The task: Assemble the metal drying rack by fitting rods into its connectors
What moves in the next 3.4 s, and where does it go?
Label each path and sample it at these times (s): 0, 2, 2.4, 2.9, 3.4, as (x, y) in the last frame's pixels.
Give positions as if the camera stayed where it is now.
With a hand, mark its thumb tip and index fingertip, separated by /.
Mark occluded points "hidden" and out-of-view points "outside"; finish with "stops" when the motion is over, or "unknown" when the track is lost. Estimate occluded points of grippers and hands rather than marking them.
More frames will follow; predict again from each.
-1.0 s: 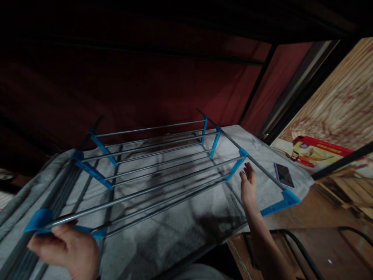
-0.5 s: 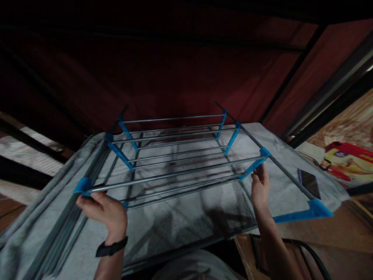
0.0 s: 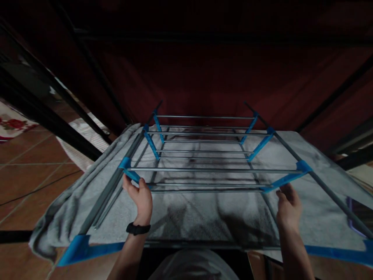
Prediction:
right hand: (278, 191)/(285, 182) (180, 195)/(176, 192) (181, 193)/(177, 189) stops

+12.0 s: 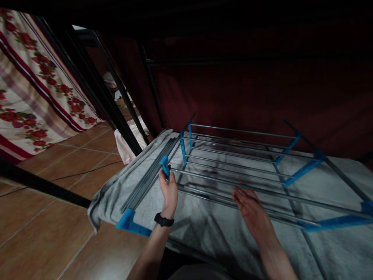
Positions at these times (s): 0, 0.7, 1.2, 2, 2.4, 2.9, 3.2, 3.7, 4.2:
right hand: (244, 198)/(245, 191) (246, 188)/(246, 187) (245, 188)/(246, 189) stops

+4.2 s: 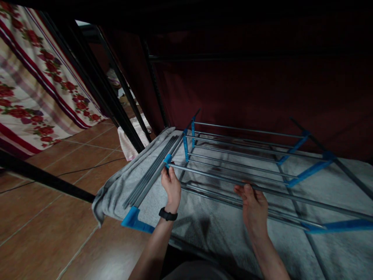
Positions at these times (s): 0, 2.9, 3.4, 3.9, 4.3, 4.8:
silver metal rod: (249, 185) (248, 182) (248, 183) (246, 181) (259, 182) (244, 180)
right hand: (246, 185)/(244, 186) (254, 184)/(249, 181) (256, 184)/(250, 182) (273, 195)/(275, 188) (344, 238)/(348, 233) (370, 226)/outside

